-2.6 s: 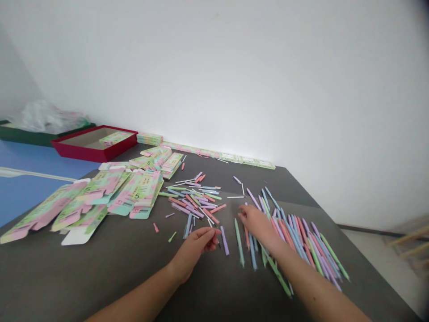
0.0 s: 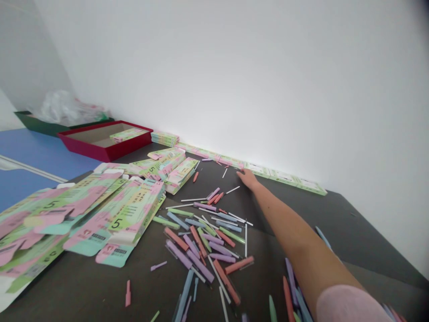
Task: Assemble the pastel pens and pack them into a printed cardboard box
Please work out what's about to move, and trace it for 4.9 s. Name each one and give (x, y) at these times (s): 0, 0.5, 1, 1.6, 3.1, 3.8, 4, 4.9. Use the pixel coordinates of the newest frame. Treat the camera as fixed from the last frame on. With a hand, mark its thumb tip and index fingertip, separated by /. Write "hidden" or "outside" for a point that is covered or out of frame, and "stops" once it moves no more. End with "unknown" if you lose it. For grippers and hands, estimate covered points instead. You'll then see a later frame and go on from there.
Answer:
pink pen barrel: (218, 198) (218, 198) (216, 198) (235, 235) (230, 305) outside outside (199, 309)
right hand: (237, 174)/(239, 171) (229, 179)/(231, 181) (221, 201)/(218, 202) (227, 248)/(226, 242) outside outside outside (241, 213)/(239, 215)

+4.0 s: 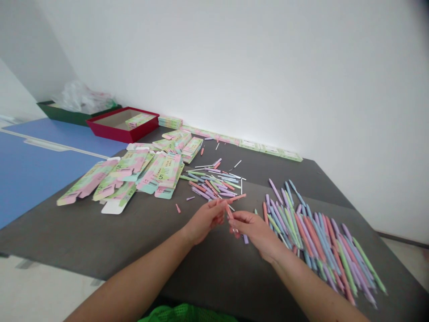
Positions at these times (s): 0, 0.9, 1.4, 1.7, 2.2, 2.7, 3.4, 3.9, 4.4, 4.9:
pink pen barrel: (232, 220) (217, 211) (216, 209) (208, 202) (206, 202) (201, 199) (200, 198) (203, 202) (198, 198) (198, 198)
left hand: (227, 203)/(232, 208) (211, 194)/(214, 200) (210, 192)/(213, 199) (202, 187)/(205, 193) (203, 187)/(207, 191) (197, 185)/(200, 188) (196, 183)/(199, 188) (198, 185)/(201, 190) (194, 182)/(197, 186) (191, 182)/(196, 185)
right hand: (229, 222)/(226, 225) (238, 171)/(236, 173) (221, 169)/(222, 167) (232, 167)/(229, 168) (242, 187)/(239, 190) (232, 193)/(230, 193) (234, 190)/(233, 192) (235, 189)/(232, 187) (231, 181)/(229, 178) (221, 186)/(218, 183)

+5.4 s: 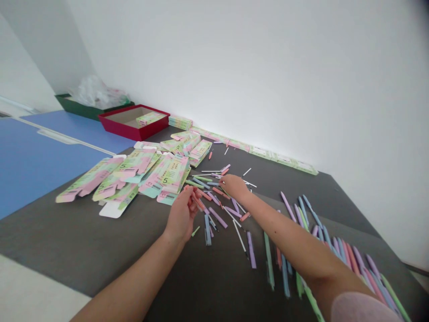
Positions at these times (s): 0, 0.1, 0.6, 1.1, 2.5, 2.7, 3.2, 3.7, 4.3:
pink pen barrel: (200, 204) (201, 204) (203, 207) (220, 223) (232, 234) (232, 232) (230, 232) (234, 236) (236, 237)
left hand: (194, 187)/(198, 191) (194, 187)/(199, 191) (199, 190)/(203, 193) (229, 211)/(230, 212) (240, 229)/(236, 232) (243, 234)/(241, 234) (242, 240)/(241, 239) (244, 245)/(241, 244) (239, 242)/(232, 246)
right hand: (219, 184)/(219, 186) (221, 185)/(221, 186) (221, 187)/(222, 191) (229, 214)/(231, 218) (243, 235)/(236, 231) (242, 237)/(233, 235) (266, 234)/(257, 222) (255, 239)/(243, 227) (248, 243)/(235, 226)

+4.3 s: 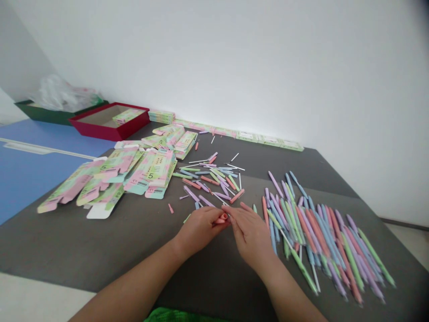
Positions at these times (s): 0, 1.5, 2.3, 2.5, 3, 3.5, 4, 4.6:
pink pen barrel: (223, 218) (218, 209) (226, 213) (226, 207) (228, 206) (229, 207) (224, 213) (235, 203)
pink pen tip section: hidden hidden hidden hidden (208, 194) (208, 208) (206, 207) hidden
left hand: (227, 222)/(221, 227) (214, 199)/(220, 196) (226, 215)/(228, 212) (224, 211)/(226, 212) (208, 192)/(212, 196) (217, 206)/(224, 203) (213, 210)/(225, 203) (248, 189)/(248, 187)
right hand: (234, 221)/(220, 208) (232, 216)/(229, 218) (226, 221)/(221, 222) (226, 220)/(219, 217) (232, 216)/(230, 201) (237, 212)/(232, 207) (233, 214)/(228, 210) (242, 207)/(238, 202)

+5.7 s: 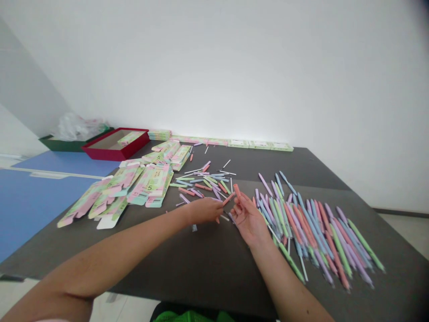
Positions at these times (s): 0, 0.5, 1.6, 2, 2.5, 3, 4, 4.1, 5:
pink pen barrel: (238, 194) (232, 196) (223, 212) hidden hidden hidden hidden hidden hidden
white ink refill: (224, 216) (208, 180) (218, 198) (225, 198) (236, 191) (262, 180) (248, 182) (239, 188) (226, 194)
left hand: (217, 217)/(218, 216) (211, 182)/(206, 190) (224, 202)/(220, 209) (198, 190)/(206, 188) (187, 185)/(189, 183) (203, 196)/(205, 196) (230, 175)/(226, 182) (219, 168)/(219, 176) (220, 181)/(214, 190)
right hand: (241, 197)/(238, 191) (236, 201)/(235, 198) (219, 212)/(216, 210) (227, 207)/(224, 215) (237, 202)/(232, 209) (260, 195)/(253, 200) (250, 197)/(244, 206) (242, 200)/(237, 209) (230, 206)/(226, 214)

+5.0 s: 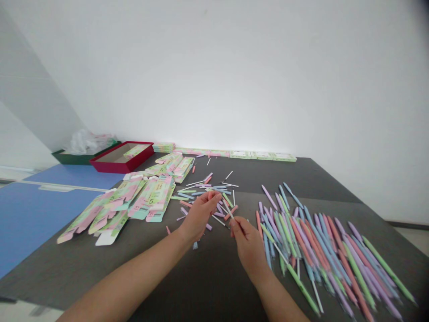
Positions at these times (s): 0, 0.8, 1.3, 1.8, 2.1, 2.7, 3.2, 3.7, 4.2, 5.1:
pink pen tip section: hidden hidden hidden hidden hidden hidden hidden (187, 203) (192, 204) (216, 221)
white ink refill: (228, 208) (237, 204) (240, 203) (231, 209) (223, 216) (217, 219) (217, 220) (216, 220) (213, 223) hidden
left hand: (222, 195)/(215, 204) (211, 192)/(212, 198) (224, 229)/(222, 229) (217, 205)/(215, 212) (206, 203)/(206, 205) (205, 208)/(206, 210) (209, 211)/(213, 208) (186, 192)/(194, 189) (190, 194)/(197, 190) (217, 214)/(219, 226)
right hand: (232, 221)/(229, 230) (240, 217)/(235, 225) (243, 216)/(237, 224) (235, 220)/(232, 227) (229, 227)/(229, 236) (227, 229)/(225, 234) (224, 230)/(226, 243) (223, 231)/(224, 243) (219, 232)/(222, 246) (221, 232)/(219, 214)

